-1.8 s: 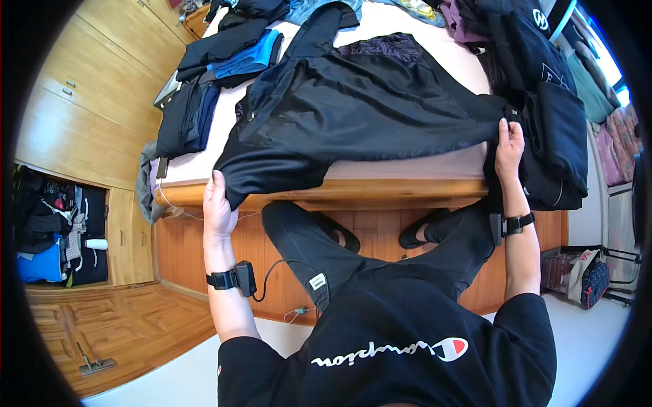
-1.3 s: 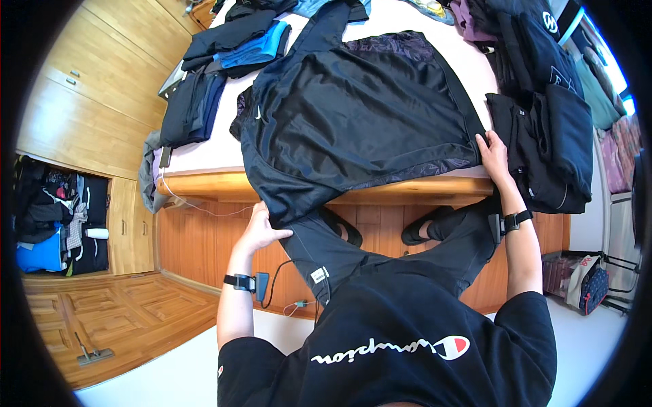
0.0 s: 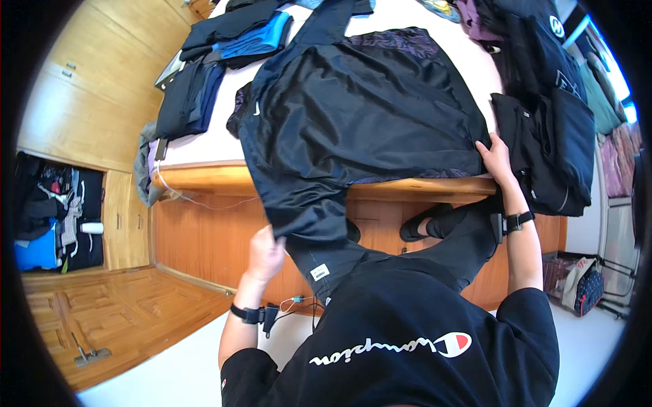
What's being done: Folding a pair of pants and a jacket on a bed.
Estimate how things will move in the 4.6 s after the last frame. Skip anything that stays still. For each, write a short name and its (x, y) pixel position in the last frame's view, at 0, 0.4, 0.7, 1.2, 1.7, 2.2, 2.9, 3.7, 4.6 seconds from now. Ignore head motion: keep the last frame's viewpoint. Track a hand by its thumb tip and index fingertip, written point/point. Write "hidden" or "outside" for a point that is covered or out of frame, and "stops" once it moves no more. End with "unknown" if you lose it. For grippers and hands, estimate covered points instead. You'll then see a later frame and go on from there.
black jacket with purple panels: (354, 114) (359, 113) (360, 112) (367, 114) (349, 95) (347, 92) (357, 86) (355, 95) (353, 107)
left hand: (279, 239)/(279, 232) (270, 278)/(271, 284) (252, 193)/(251, 192) (262, 83)/(251, 76) (232, 62)/(226, 59) (287, 126)/(275, 106) (250, 154)/(252, 162) (263, 163)/(265, 161) (268, 197)/(268, 191)
right hand: (477, 143)/(486, 138) (477, 144)/(487, 138) (476, 124)/(484, 110) (444, 65)/(459, 63) (443, 26)/(449, 27) (395, 102)/(393, 83) (476, 109)/(480, 112) (469, 125)/(476, 129) (478, 149)/(486, 135)

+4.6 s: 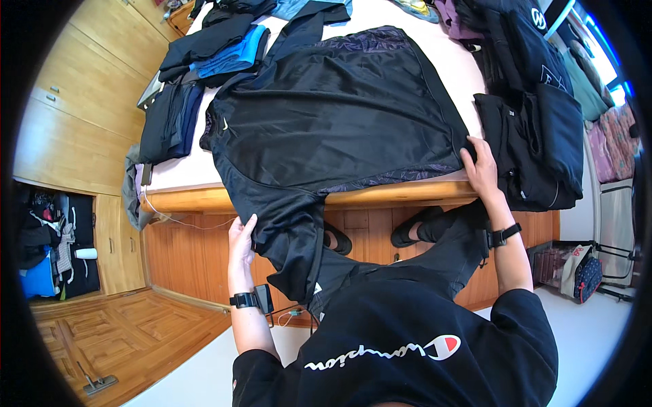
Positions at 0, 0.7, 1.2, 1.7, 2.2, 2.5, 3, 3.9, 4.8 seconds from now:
black jacket with purple panels: (334, 120) (334, 118) (326, 88) (322, 94) (317, 96) (317, 97) (314, 99) (310, 97) (323, 86)
left hand: (256, 217)/(255, 210) (252, 200)/(262, 188) (221, 135)/(229, 145) (222, 146)/(223, 156) (229, 185)/(210, 189) (240, 232)/(244, 235) (197, 139)/(219, 126) (263, 112)/(256, 102) (277, 125)/(282, 114)
right hand: (465, 152)/(472, 138) (476, 158)/(466, 145) (440, 74)/(446, 77) (443, 81)/(448, 83) (407, 102)/(410, 88) (379, 114)/(382, 91) (270, 180)/(253, 155) outside outside

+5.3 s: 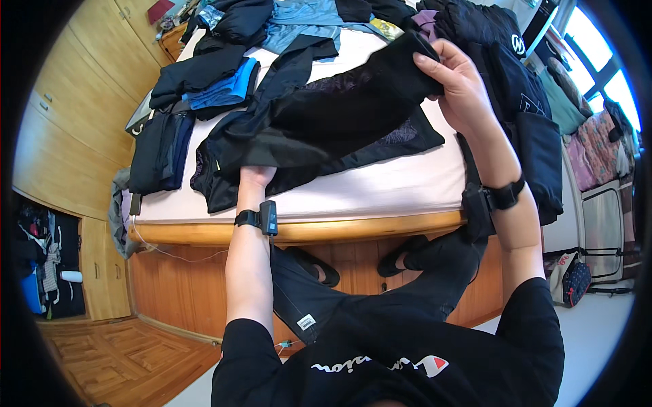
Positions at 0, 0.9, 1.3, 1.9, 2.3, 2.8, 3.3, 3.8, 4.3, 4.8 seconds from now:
black jacket with purple panels: (316, 134) (319, 132) (319, 144) (331, 161) (326, 164) (318, 167) (312, 167) (320, 162) (315, 167) (312, 172)
left hand: (252, 143)/(264, 136) (229, 179)/(205, 188) (226, 187)/(216, 184) (275, 168)/(263, 175) (262, 186)/(252, 200) (255, 201)/(244, 212) (205, 219)/(202, 222) (213, 175)/(207, 176) (251, 152)/(232, 141) (267, 155)/(266, 141)
right hand: (420, 61)/(419, 58) (423, 124)/(438, 125) (428, 141)/(438, 135) (401, 157)/(408, 140) (394, 158)/(399, 138) (401, 156)/(407, 138) (409, 153)/(418, 134) (408, 155)/(417, 137) (334, 100)/(343, 94) (304, 66)/(308, 72)

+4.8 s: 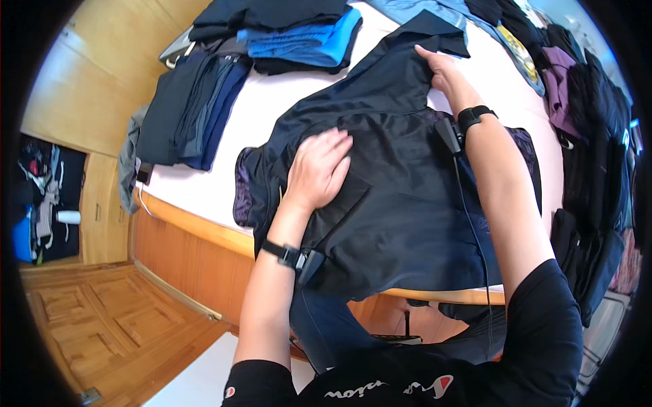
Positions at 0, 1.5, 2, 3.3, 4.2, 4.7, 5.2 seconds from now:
black jacket with purple panels: (392, 193) (411, 193) (407, 192) (420, 186) (440, 194) (428, 190) (429, 203)
left hand: (347, 161)/(350, 139) (275, 131)/(292, 142) (278, 97)/(278, 98) (282, 140)/(286, 140) (481, 201)/(488, 188) (448, 130)/(449, 134) (450, 178)/(447, 165)
right hand: (414, 48)/(414, 56) (513, 125)/(518, 135) (529, 136)/(533, 140) (526, 129)/(525, 135) (559, 126)/(561, 124) (530, 172)/(532, 171) (523, 160)/(531, 151)

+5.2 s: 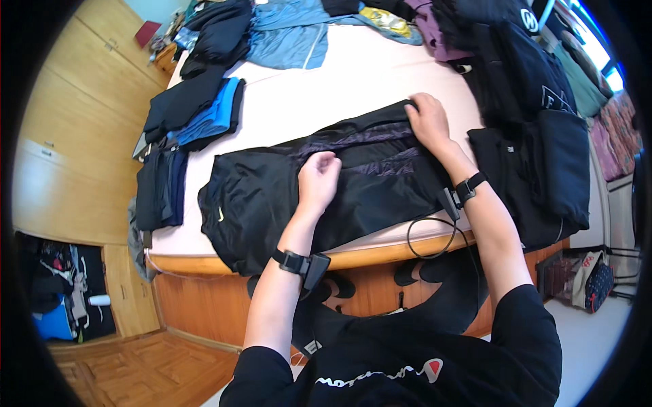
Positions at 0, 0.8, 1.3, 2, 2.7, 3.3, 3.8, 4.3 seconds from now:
black jacket with purple panels: (326, 188) (313, 189) (308, 195) (315, 202) (323, 184) (329, 182) (334, 182) (335, 183)
left hand: (330, 162)/(325, 154) (272, 256)/(252, 256) (270, 275)/(276, 266) (242, 268)/(239, 260) (253, 190)/(255, 193) (252, 170)/(246, 165) (324, 178)/(307, 155) (380, 172)/(369, 146)
right hand: (404, 110)/(409, 97) (320, 294)/(328, 280) (292, 288)/(295, 281) (290, 334)/(270, 328) (377, 146)/(377, 148) (402, 134)/(413, 120) (440, 144)/(449, 132) (452, 161)/(437, 145)

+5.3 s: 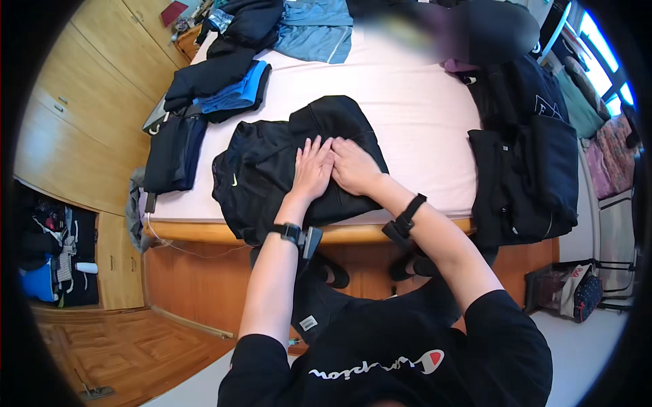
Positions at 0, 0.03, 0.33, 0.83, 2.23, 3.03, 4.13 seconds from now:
black jacket with purple panels: (297, 168) (293, 169) (299, 169) (351, 161) (345, 164) (304, 171) (348, 178)
left hand: (327, 152)/(322, 135) (329, 154)/(324, 137) (334, 156)/(323, 138) (378, 167)/(367, 146) (371, 169)/(370, 158) (280, 167)/(259, 168) (306, 125)/(306, 138)
right hand: (330, 171)/(327, 150) (334, 171)/(333, 147) (369, 154)/(382, 135) (418, 153)/(419, 141) (408, 167)/(414, 160) (333, 198)/(353, 177) (392, 183)/(405, 171)

